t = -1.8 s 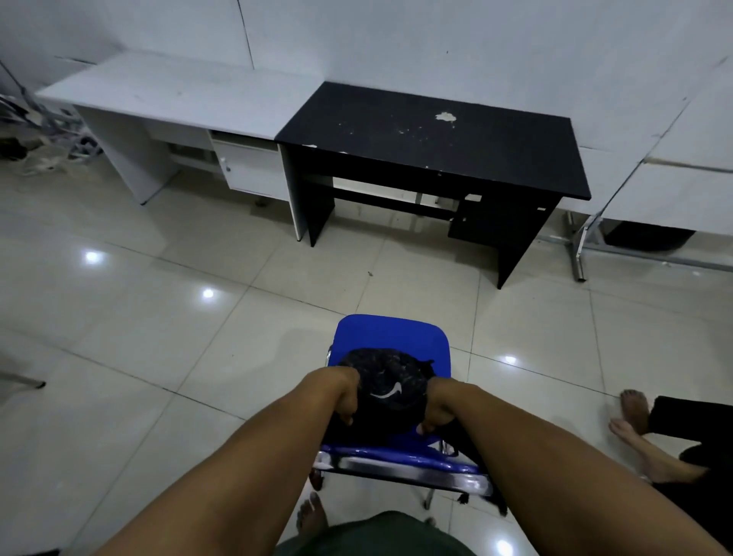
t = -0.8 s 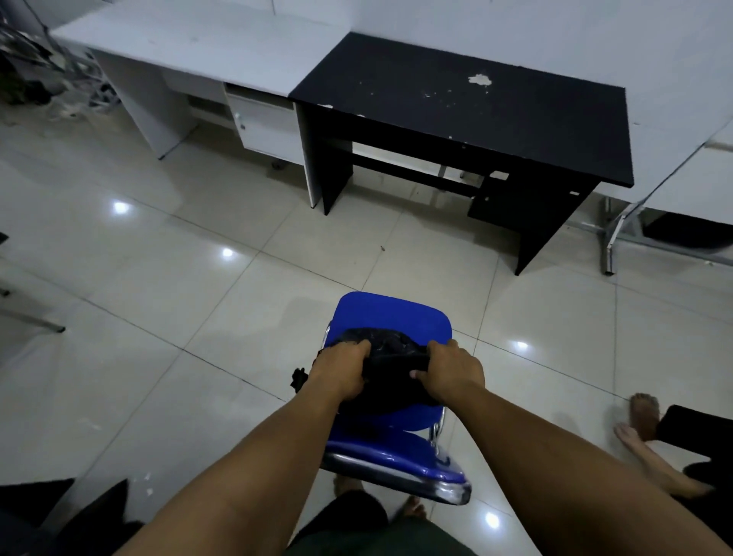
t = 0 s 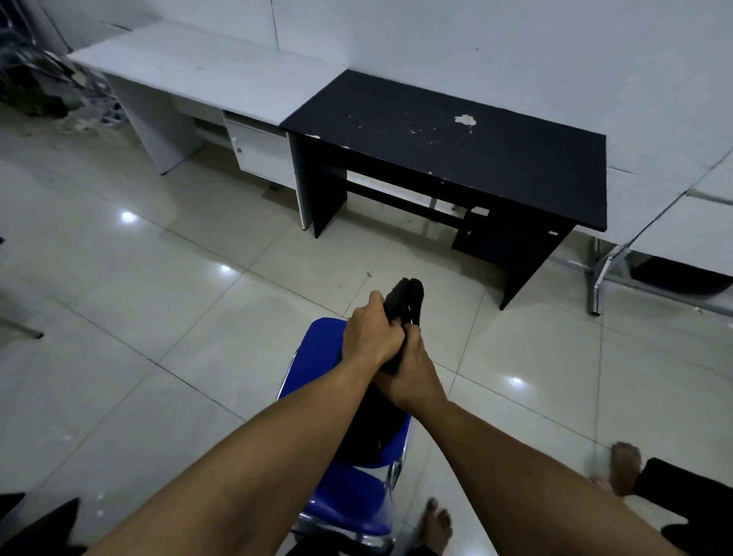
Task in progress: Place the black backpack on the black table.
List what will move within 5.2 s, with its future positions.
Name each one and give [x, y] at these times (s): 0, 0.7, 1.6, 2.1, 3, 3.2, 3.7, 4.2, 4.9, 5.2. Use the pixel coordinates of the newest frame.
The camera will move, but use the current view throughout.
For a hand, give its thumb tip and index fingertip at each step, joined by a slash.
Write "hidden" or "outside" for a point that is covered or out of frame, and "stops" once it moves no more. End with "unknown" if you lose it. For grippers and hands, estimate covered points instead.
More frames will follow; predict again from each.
black camouflage Nike backpack: [378, 401] [436, 335] [454, 277] [515, 189] [581, 136] [581, 140] [585, 134] [591, 122] [587, 114] [585, 115]
left hand: [393, 317]/[385, 311] [424, 280]/[422, 258] [451, 200]/[445, 204] [540, 82]/[529, 90] [627, 19]/[614, 23] [618, 31]/[608, 34] [623, 21]/[610, 28] [628, 14]/[617, 18] [621, 7]/[615, 7] [621, 9]/[611, 5]
right hand: [361, 362]/[393, 330] [489, 292]/[475, 282] [516, 225]/[504, 210] [600, 123]/[596, 98] [675, 58]/[675, 36] [664, 66]/[664, 48] [665, 54]/[664, 39] [667, 43]/[666, 33] [655, 34]/[656, 25] [650, 37]/[656, 33]

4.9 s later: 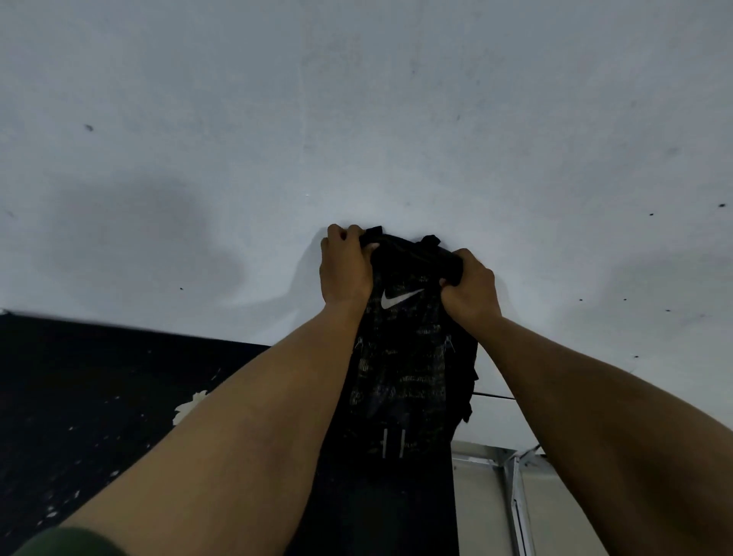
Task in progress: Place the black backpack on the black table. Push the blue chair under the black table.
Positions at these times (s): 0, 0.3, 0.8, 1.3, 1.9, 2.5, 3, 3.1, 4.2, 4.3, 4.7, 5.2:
black camouflage Nike backpack: [403, 350] [401, 349] [396, 347] [397, 318] stops
left hand: [369, 241]/[361, 237] [371, 245]/[352, 237] [367, 283]/[349, 254] [367, 423]/[351, 421] outside outside outside outside unknown
right hand: [447, 282]/[442, 266] [441, 282]/[449, 271] [429, 284]/[441, 259] [376, 431]/[385, 426] outside outside outside outside unknown

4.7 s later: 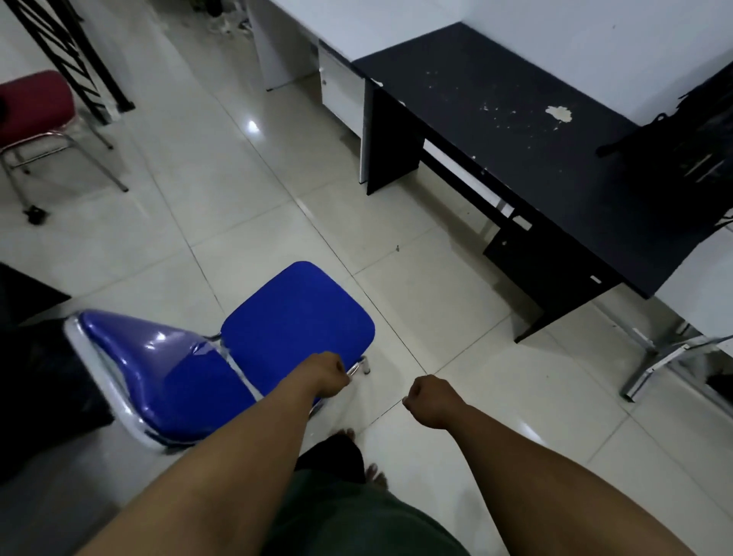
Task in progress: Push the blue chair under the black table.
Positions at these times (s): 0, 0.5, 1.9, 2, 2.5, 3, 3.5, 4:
blue chair with chrome frame: [258, 350] [258, 350] [258, 350] [258, 350] [310, 341] [317, 335] [328, 327] [342, 304]
left hand: [350, 373]/[340, 373] [262, 378]/[258, 374] [105, 354]/[136, 343] [106, 351]/[132, 342] [107, 355]/[134, 344] [126, 340]/[154, 331] [164, 331]/[188, 320] [208, 299]/[229, 288]
right hand: [406, 396]/[414, 402] [319, 404]/[327, 409] [138, 410]/[153, 382] [133, 400]/[152, 378] [144, 401]/[157, 376] [159, 380]/[180, 366] [197, 363]/[217, 351] [246, 324]/[261, 313]

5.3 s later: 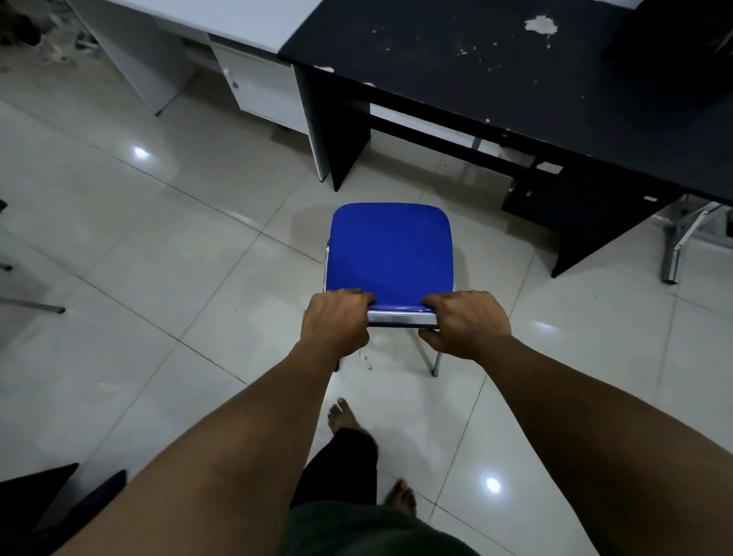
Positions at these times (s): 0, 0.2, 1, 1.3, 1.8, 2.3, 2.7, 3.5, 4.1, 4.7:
blue chair with chrome frame: [389, 269] [387, 248] [380, 168] [385, 133] [389, 100] [387, 86] [384, 76] [397, 80] [404, 82] [387, 82]
left hand: [361, 323]/[369, 304] [365, 303]/[372, 283] [352, 213]/[364, 199] [359, 176]/[370, 163] [363, 130]/[373, 117] [362, 104]/[373, 94] [357, 81]/[370, 75] [367, 84]/[379, 77] [379, 85]/[387, 79] [371, 81]/[383, 62]
right hand: [417, 324]/[425, 308] [415, 304]/[425, 290] [397, 215]/[410, 210] [404, 176]/[415, 172] [399, 134]/[409, 125] [394, 108]/[405, 102] [386, 91]/[398, 86] [412, 84]/[416, 78] [420, 83]/[420, 77] [404, 69]/[408, 69]

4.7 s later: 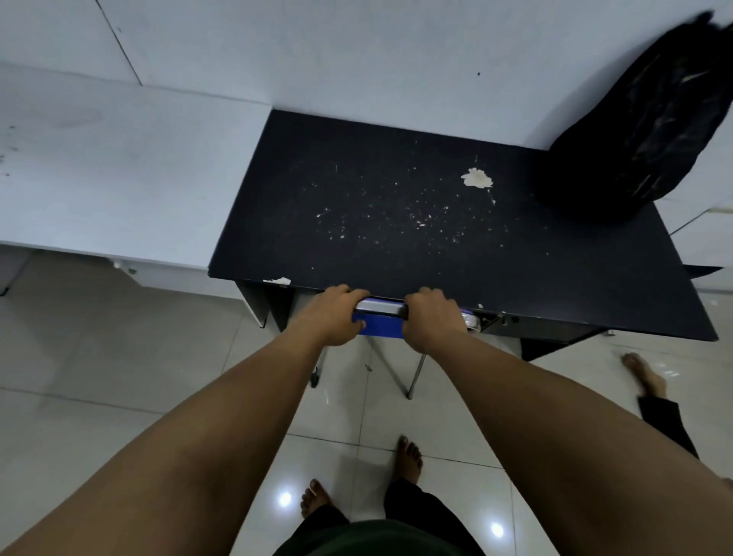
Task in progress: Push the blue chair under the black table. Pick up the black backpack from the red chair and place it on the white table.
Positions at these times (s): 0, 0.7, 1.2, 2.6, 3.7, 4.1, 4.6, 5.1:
blue chair with chrome frame: [384, 321] [379, 294] stops
left hand: [363, 323]/[368, 291] outside outside outside outside outside outside outside
right hand: [411, 318]/[411, 310] outside outside outside outside outside outside outside

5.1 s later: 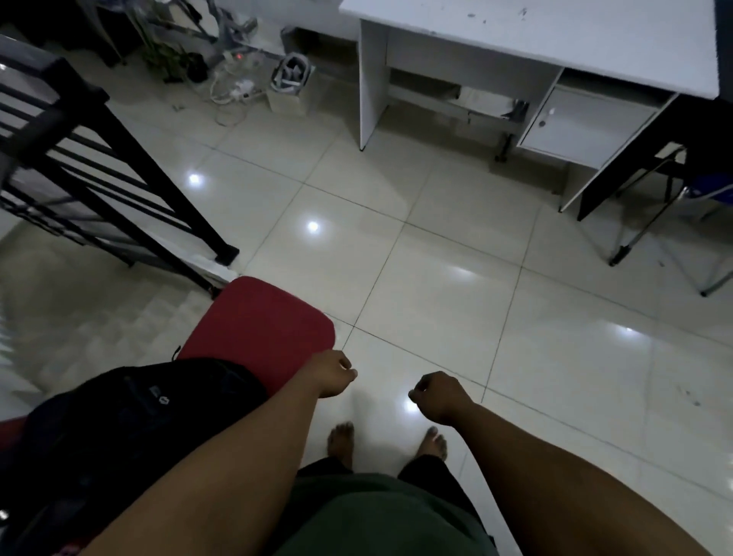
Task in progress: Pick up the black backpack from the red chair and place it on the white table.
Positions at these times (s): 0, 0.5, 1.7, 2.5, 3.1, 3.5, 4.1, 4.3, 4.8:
plain black backpack: [120, 441] [120, 441] [129, 428] [142, 430] [126, 426] [135, 429] [163, 398] [165, 403] [167, 421]
left hand: [354, 370]/[348, 368] [292, 433]/[288, 435] [157, 477]/[170, 462] [50, 427]/[28, 410] [44, 398]/[46, 384] [31, 398]/[48, 376] [80, 367]/[112, 338] [102, 357]/[109, 336] [101, 384]/[120, 374]
right hand: [413, 391]/[418, 397] [367, 451]/[376, 459] [174, 502]/[182, 490] [100, 501]/[103, 515] [27, 489]/[47, 489] [73, 437]/[101, 451] [134, 398]/[154, 414] [140, 397]/[157, 419] [153, 416]/[181, 420]

